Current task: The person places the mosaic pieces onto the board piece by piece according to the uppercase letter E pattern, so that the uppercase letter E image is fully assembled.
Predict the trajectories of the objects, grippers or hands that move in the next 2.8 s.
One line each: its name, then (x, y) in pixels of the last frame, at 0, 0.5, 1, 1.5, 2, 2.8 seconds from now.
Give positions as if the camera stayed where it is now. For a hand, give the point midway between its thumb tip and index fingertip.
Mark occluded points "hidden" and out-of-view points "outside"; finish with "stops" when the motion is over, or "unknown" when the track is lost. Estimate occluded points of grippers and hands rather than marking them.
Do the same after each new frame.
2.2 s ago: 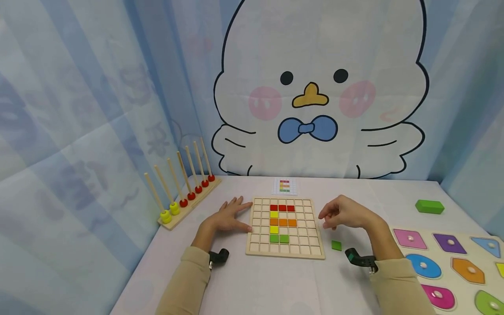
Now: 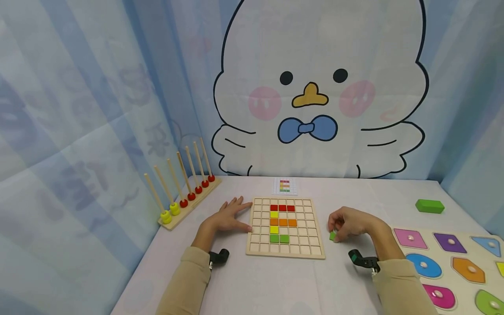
green square mosaic tile: (333, 235) (323, 217) (303, 223) (293, 235) stops
right hand: (334, 235) (322, 215) (304, 223) (294, 235) (294, 239) (292, 238)

